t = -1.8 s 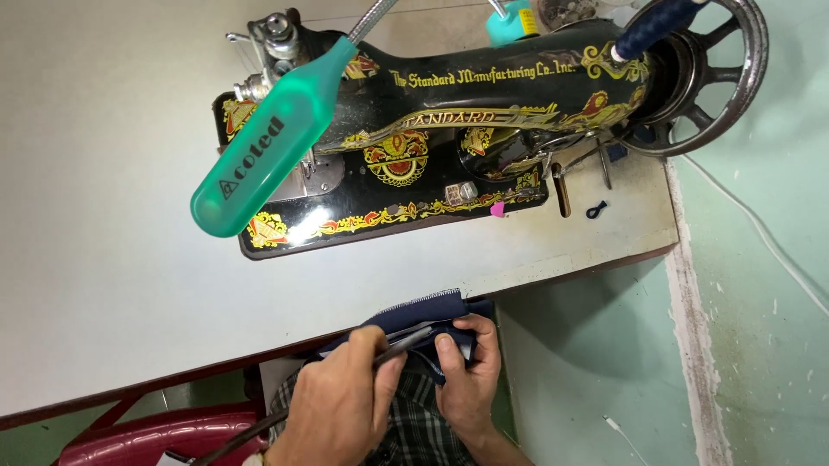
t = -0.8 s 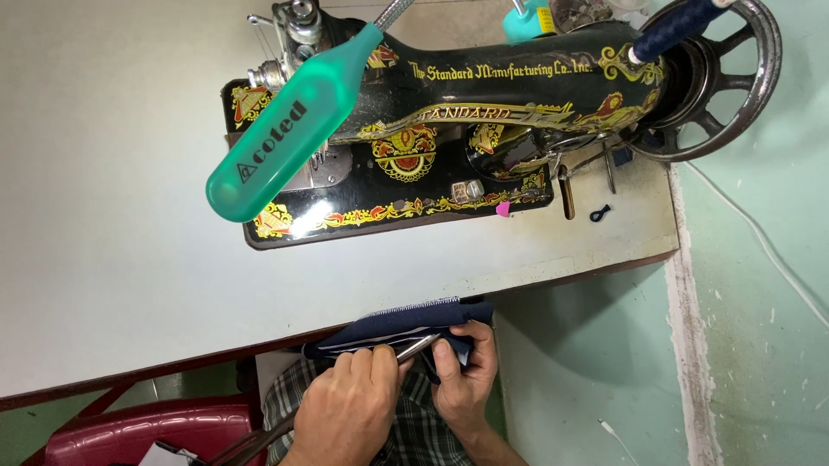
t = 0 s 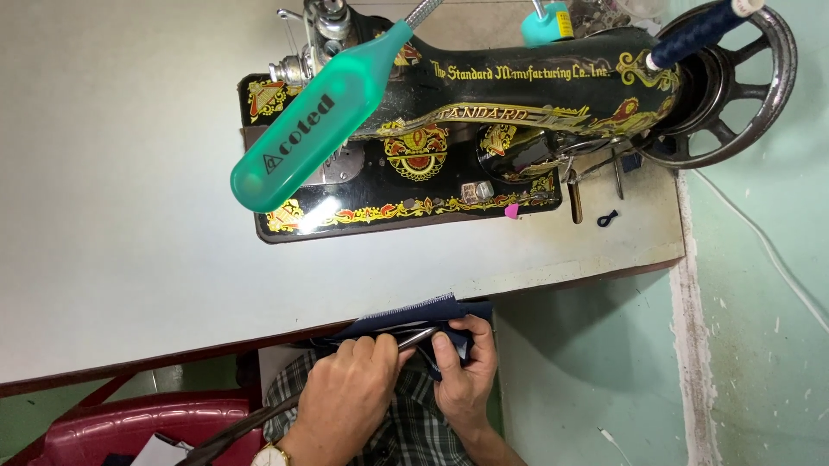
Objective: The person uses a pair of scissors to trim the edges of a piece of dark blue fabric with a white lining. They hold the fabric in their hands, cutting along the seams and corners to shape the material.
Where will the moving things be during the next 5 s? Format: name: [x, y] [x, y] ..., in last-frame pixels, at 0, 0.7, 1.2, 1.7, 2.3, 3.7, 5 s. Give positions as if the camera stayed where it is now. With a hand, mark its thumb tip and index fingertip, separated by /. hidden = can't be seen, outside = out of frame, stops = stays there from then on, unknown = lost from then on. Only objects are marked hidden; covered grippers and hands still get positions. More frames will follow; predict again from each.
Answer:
large dark metal scissors: [298, 400] [317, 373] [312, 387] [313, 413] [310, 416] [306, 392] [286, 395]
dark blue fabric with white lining: [417, 324] [434, 337] [435, 334] [418, 331] [418, 332] [429, 336] [420, 327]
left hand: [410, 354]/[379, 369] [412, 334]/[398, 342] [402, 338]/[388, 320] [413, 364]/[388, 360] [417, 364]/[387, 379] [411, 341]/[400, 325] [399, 361]/[382, 356]

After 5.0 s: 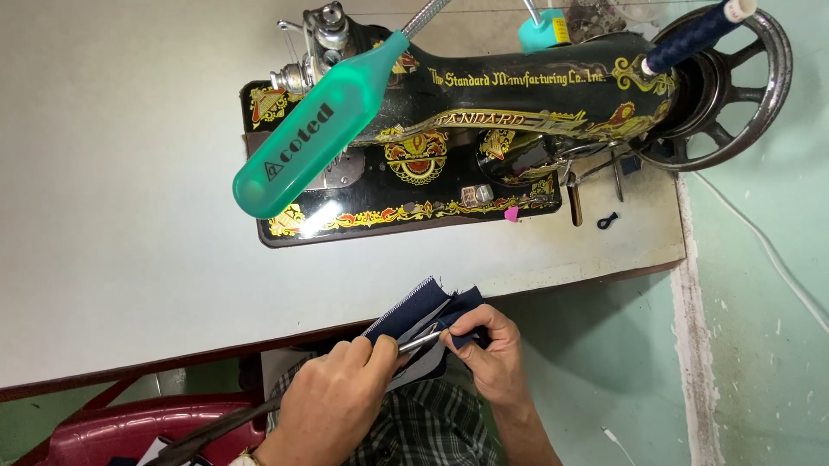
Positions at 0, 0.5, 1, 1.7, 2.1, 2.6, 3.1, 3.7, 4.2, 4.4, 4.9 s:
large dark metal scissors: [288, 397] [285, 392] [289, 390] [290, 396] [294, 396] [296, 395] [294, 388] [293, 389] [282, 381] [285, 385] [323, 383]
dark blue fabric with white lining: [421, 329] [425, 332] [430, 337] [434, 336] [437, 338] [438, 339] [435, 337] [436, 339] [436, 338] [434, 335] [441, 340]
left hand: [400, 363]/[383, 358] [392, 358]/[374, 340] [385, 353]/[373, 372] [402, 372]/[376, 347] [411, 371]/[382, 350] [410, 368]/[378, 380] [410, 363]/[374, 376] [409, 365]/[377, 377] [402, 357]/[373, 366] [384, 358]/[379, 353] [423, 352]/[407, 354]
right hand: [447, 334]/[455, 334] [446, 348]/[454, 344] [451, 353]/[455, 356] [456, 352]/[467, 351] [455, 355]/[465, 354] [452, 361]/[460, 361] [451, 359]/[459, 359] [451, 356]/[457, 363] [448, 356]/[453, 359] [449, 354]/[456, 354] [456, 356]/[465, 349]

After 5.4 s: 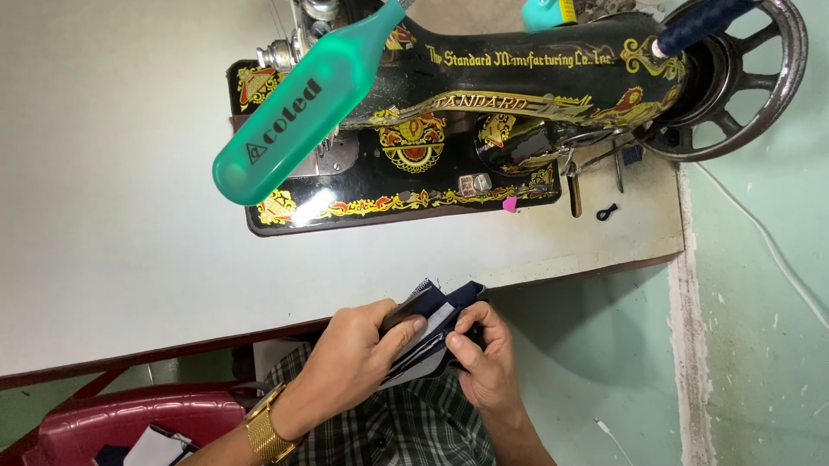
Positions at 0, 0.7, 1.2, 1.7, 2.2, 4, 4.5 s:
large dark metal scissors: [317, 369] [315, 408] [309, 408] [312, 409] [313, 407] [647, 204] [647, 204]
dark blue fabric with white lining: [430, 331] [413, 326] [415, 324] [415, 325] [416, 326] [482, 360] [507, 366]
left hand: [421, 322]/[391, 350] [418, 370]/[396, 373] [407, 360]/[385, 358] [411, 359]/[385, 378] [415, 360]/[386, 374] [577, 123]/[615, 103] [714, 151]/[675, 170]
right hand: [452, 337]/[461, 332] [453, 338]/[459, 323] [446, 343]/[454, 328] [444, 344]/[451, 330] [446, 344]/[453, 331] [519, 405]/[512, 395] [570, 395]/[557, 383]

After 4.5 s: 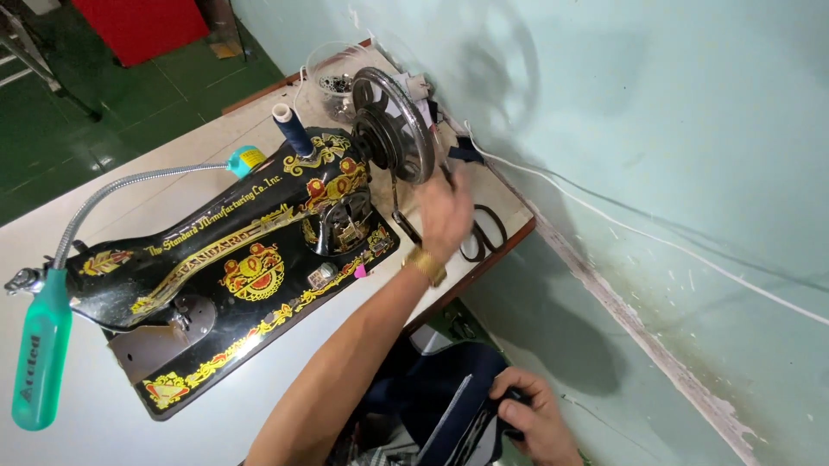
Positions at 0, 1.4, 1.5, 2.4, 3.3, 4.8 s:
dark blue fabric with white lining: [438, 404] [288, 429] [292, 427] [290, 448] [274, 401] [279, 393]
left hand: [456, 155]/[461, 175] [263, 410]/[287, 400] [271, 411]/[294, 395] [292, 458]/outside [250, 414]/[257, 397] [193, 448]/[76, 434]
right hand: [499, 399]/[494, 392] [303, 396]/[309, 392] [303, 399]/[306, 391] [287, 453]/[279, 442] [287, 389]/[266, 378] [312, 322]/[335, 338]

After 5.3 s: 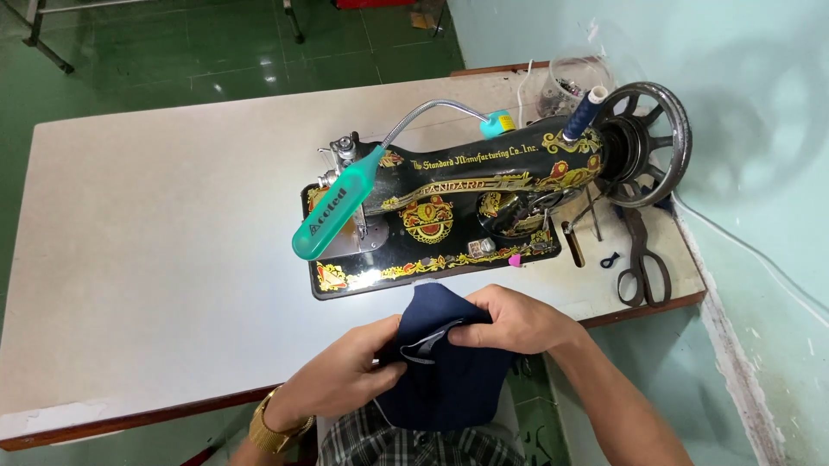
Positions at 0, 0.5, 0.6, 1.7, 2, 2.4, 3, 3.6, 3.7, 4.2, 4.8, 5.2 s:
dark blue fabric with white lining: [443, 355] [442, 344] [439, 344] [432, 354] [437, 366] [440, 370] [440, 371] [443, 369] [446, 364] [448, 315] [471, 325] [399, 336]
left hand: [401, 362]/[436, 330] [400, 351]/[417, 353] [406, 344]/[419, 345] [416, 340]/[436, 318] [428, 339]/[432, 359] [437, 364]/[447, 350] [439, 375]/[451, 370] [444, 384]/[445, 374] [432, 367]/[423, 362] [453, 345]/[449, 330] [427, 333]/[406, 286] [337, 363]/[336, 359]
right hand: [449, 336]/[451, 342] [470, 327]/[439, 304] [469, 316]/[443, 308] [448, 328]/[448, 335] [453, 335]/[451, 342] [454, 356]/[459, 362] [459, 363]/[456, 364] [455, 371]/[452, 367] [450, 366]/[463, 357] [480, 300]/[480, 308] [477, 308]/[492, 271] [413, 298]/[435, 245]

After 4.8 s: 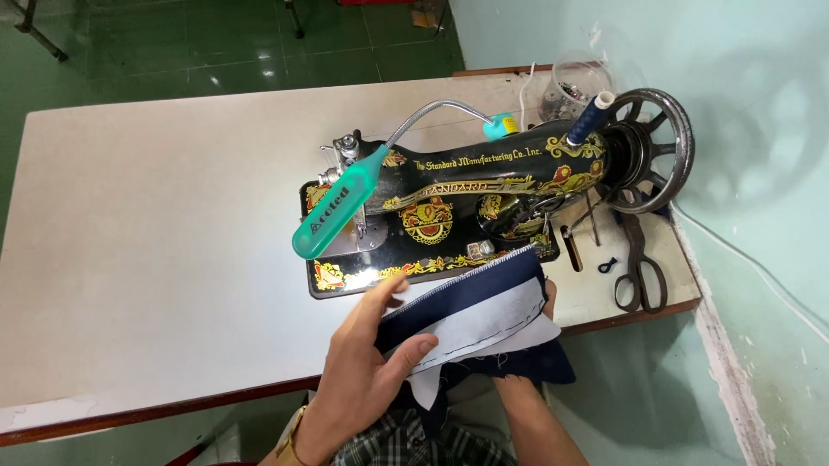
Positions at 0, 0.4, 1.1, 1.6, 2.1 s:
dark blue fabric with white lining: [469, 326] [397, 336] [315, 371] [378, 401] [434, 340]
left hand: [426, 334]/[406, 286] [334, 362]/[333, 358] [267, 443]/[277, 419] [316, 427]/[330, 420] [374, 439]/[346, 446]
right hand: [475, 309]/[491, 273] [411, 298]/[434, 246] [327, 307]/[319, 328] [371, 361]/[430, 358] [474, 288]/[478, 307]

